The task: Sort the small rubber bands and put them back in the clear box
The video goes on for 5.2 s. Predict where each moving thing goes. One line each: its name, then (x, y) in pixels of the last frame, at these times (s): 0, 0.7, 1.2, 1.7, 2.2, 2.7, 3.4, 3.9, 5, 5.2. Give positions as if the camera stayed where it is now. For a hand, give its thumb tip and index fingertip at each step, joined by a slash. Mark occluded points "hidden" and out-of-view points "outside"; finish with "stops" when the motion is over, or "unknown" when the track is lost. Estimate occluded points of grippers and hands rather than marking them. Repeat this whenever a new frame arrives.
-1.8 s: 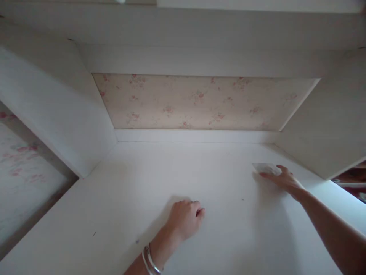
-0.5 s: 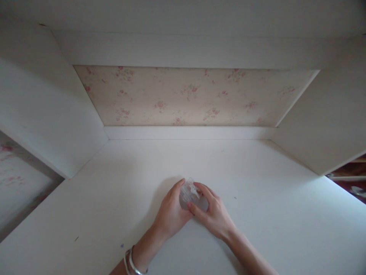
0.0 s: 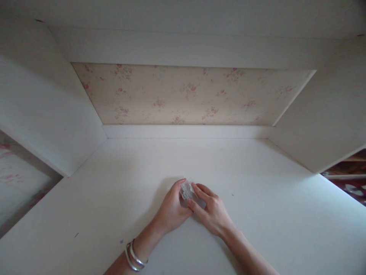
clear plastic compartment box: (192, 196) (191, 197) (187, 192) (190, 192) (190, 194) (190, 191) (147, 164) hidden (160, 162) (177, 174)
clear plastic lid: (193, 193) (193, 194) (203, 178) (217, 175) (227, 173) (225, 171) (227, 174) stops
bunch of small colored rubber bands: (188, 192) (188, 194) (188, 192) (190, 193) (191, 194) (191, 191) (149, 164) hidden (137, 155) (137, 155)
right hand: (191, 201)/(190, 184) (192, 201)/(190, 188) (208, 185)/(202, 178) (228, 174)/(223, 176) (237, 173)/(235, 172) (231, 173)/(228, 174) (201, 189)/(196, 191) (200, 189)/(196, 192) (201, 187)/(197, 190) (208, 181)/(201, 182)

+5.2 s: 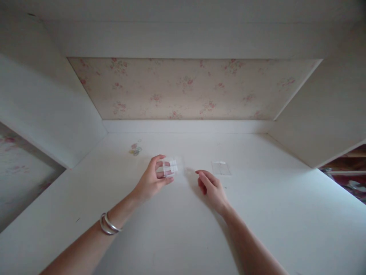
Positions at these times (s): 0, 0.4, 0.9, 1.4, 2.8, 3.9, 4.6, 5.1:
clear plastic compartment box: (170, 167) (183, 181) (205, 170) (246, 160) stops
clear plastic lid: (221, 168) (221, 168) (221, 168) (221, 168) (272, 165) (264, 163) stops
left hand: (173, 177)/(164, 158) (184, 191)/(176, 169) (179, 195)/(179, 176) (176, 192)/(180, 183) (176, 192)/(179, 187) (135, 152)/(139, 145) (140, 142)/(141, 140) (142, 149)/(142, 146)
right hand: (200, 173)/(194, 174) (196, 179)/(192, 173) (217, 175)/(213, 166) (256, 167)/(253, 169) (269, 159)/(282, 159) (197, 195)/(193, 197) (192, 190)/(190, 193) (194, 190)/(190, 193)

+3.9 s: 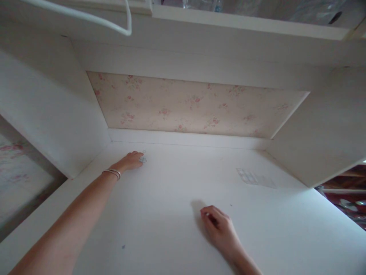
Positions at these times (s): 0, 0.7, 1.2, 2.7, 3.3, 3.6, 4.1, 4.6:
left hand: (140, 164)/(144, 156) (146, 153)/(146, 151) (148, 160)/(147, 157) (182, 202)/(184, 200) (142, 172)/(142, 170) (133, 166)/(133, 165) (153, 157)/(152, 152) (151, 163)/(151, 158)
right hand: (206, 213)/(202, 215) (201, 207)/(198, 210) (202, 207)/(198, 210) (202, 211)/(198, 212) (202, 212)/(198, 214) (202, 210)/(197, 212) stops

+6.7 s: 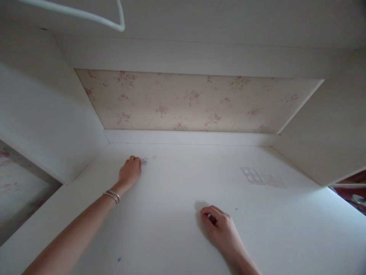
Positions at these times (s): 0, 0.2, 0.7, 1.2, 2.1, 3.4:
bunch of small colored rubber bands: (142, 161) (138, 161) (134, 162) (135, 163) (132, 166) (132, 166)
left hand: (141, 162)/(140, 162) (148, 160)/(148, 159) (149, 164)/(148, 162) (131, 165)/(128, 161) (192, 203)/(193, 203) (192, 208)/(187, 219)
right hand: (204, 215)/(200, 218) (204, 214)/(200, 217) (204, 214)/(200, 218) (205, 214)/(201, 217) (194, 212)/(186, 214) (192, 208)/(186, 211)

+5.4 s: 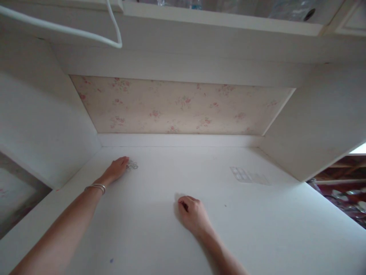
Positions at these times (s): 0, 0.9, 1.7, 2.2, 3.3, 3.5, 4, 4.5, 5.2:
bunch of small colored rubber bands: hidden (162, 177) (182, 189) stops
small orange rubber band: hidden hidden hidden hidden hidden (180, 202) (177, 206) (175, 205) (172, 211)
right hand: (182, 204)/(177, 207) (182, 203)/(178, 206) (198, 192)/(194, 191) (195, 185)/(189, 177) (188, 205)/(183, 202) (185, 209)/(180, 208) (184, 211)/(180, 213) (183, 211)/(178, 211) (189, 191)/(187, 187)

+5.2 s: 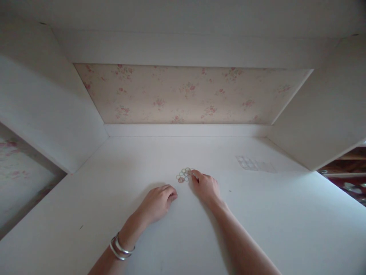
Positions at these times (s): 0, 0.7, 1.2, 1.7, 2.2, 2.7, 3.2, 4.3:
small orange rubber band: hidden (194, 172) (176, 198) stops
left hand: (175, 195)/(177, 199) (171, 185)/(171, 189) stops
right hand: (194, 177)/(191, 173) (196, 175)/(193, 175) (181, 200)/(177, 202) (180, 203)/(177, 207) (198, 177)/(195, 177) (198, 166)/(197, 166) (196, 170)/(194, 172) (196, 168)/(196, 171)

